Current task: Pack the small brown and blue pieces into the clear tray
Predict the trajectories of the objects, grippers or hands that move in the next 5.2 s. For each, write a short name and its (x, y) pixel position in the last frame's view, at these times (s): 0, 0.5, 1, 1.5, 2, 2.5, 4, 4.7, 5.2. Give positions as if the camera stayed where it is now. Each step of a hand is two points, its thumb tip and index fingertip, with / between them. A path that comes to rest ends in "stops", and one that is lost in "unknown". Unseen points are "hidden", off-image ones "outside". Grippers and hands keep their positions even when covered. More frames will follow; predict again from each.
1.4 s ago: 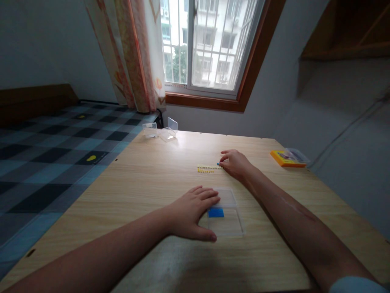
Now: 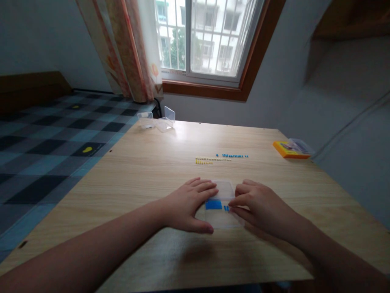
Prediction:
right hand: (232, 208)/(230, 213) (228, 206)/(227, 213) (229, 206)/(229, 215) (234, 206)/(231, 213) (233, 208)/(233, 217) (231, 206)/(229, 213) (230, 205)/(230, 214) (226, 154)/(223, 155) (219, 154)/(218, 154)

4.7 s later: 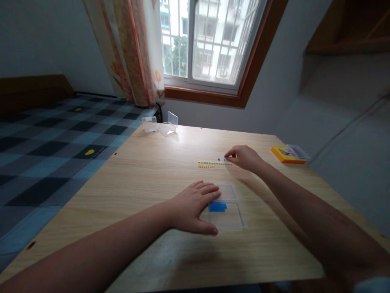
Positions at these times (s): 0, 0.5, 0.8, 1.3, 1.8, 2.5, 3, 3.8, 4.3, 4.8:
small blue pieces: (219, 160) (218, 159) (220, 157) (236, 217) (232, 217) (227, 209) (226, 209) (226, 209) hidden hidden
right hand: (227, 158)/(225, 159) (221, 158)/(219, 158) (221, 156)/(220, 157) (241, 215)/(235, 220) (238, 216)/(234, 221) (233, 211)/(230, 216) (233, 211)/(231, 217) (247, 169)/(242, 168) (233, 155)/(230, 155) (226, 159)/(224, 157)

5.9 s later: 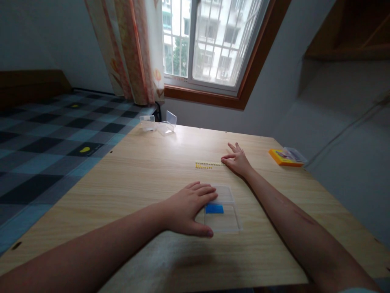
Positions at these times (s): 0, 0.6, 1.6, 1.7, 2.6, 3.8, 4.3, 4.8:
small blue pieces: (222, 160) (222, 159) (233, 200) (232, 211) (228, 213) (225, 209) (228, 210) (226, 208)
right hand: (221, 161)/(221, 160) (222, 161)/(221, 159) (234, 199)/(232, 198) (232, 210)/(229, 210) (233, 211)/(228, 215) (229, 210)/(223, 212) (232, 211)/(227, 216) (231, 209)/(226, 214)

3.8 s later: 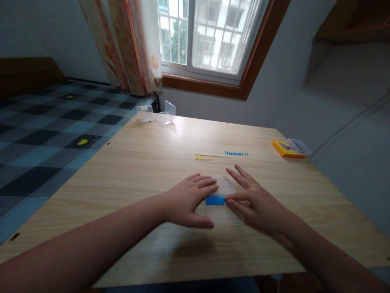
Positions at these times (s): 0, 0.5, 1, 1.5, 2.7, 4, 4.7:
small blue pieces: (226, 153) (226, 153) (226, 153) (226, 153) (226, 153) (240, 187) (228, 212)
right hand: (229, 202)/(223, 204) (232, 202)/(227, 208) (231, 201)/(226, 205) (231, 202)/(227, 206) (226, 151)/(225, 149) (239, 187)/(236, 186) (229, 215)/(224, 215)

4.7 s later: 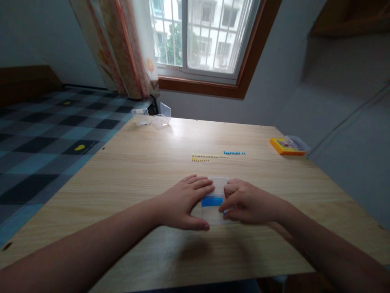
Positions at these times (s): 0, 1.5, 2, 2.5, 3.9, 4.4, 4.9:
small blue pieces: (224, 213) (224, 200) stops
small blue pieces: (224, 152) (224, 152) (224, 152) (224, 152) (223, 151) (223, 151) (234, 176)
right hand: (226, 216)/(221, 216) (231, 201)/(228, 210) (229, 202)/(231, 211) (239, 185)/(234, 188) (223, 152)/(222, 152) (223, 151)/(222, 152) (233, 175)/(233, 176)

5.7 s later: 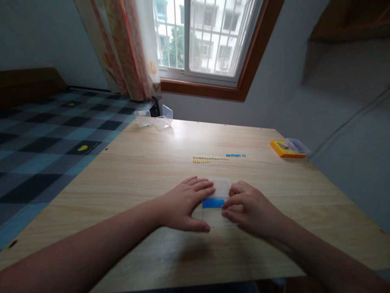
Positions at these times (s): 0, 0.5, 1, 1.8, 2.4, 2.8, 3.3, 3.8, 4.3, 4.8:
left hand: (211, 236)/(218, 192) (210, 236)/(218, 192) (210, 236)/(218, 192) (210, 235)/(218, 192) (209, 235)/(217, 192) (208, 234)/(218, 191) (208, 234)/(217, 190) (208, 236)/(219, 191) (207, 238)/(217, 192) (197, 182)/(189, 193)
right hand: (226, 211)/(223, 213) (230, 213)/(234, 222) (229, 208)/(229, 215) (228, 208)/(224, 212) (244, 172)/(238, 172) (244, 163)/(241, 154) (243, 158)/(238, 149) (251, 157)/(245, 150) (242, 158)/(238, 154) (242, 159)/(242, 160)

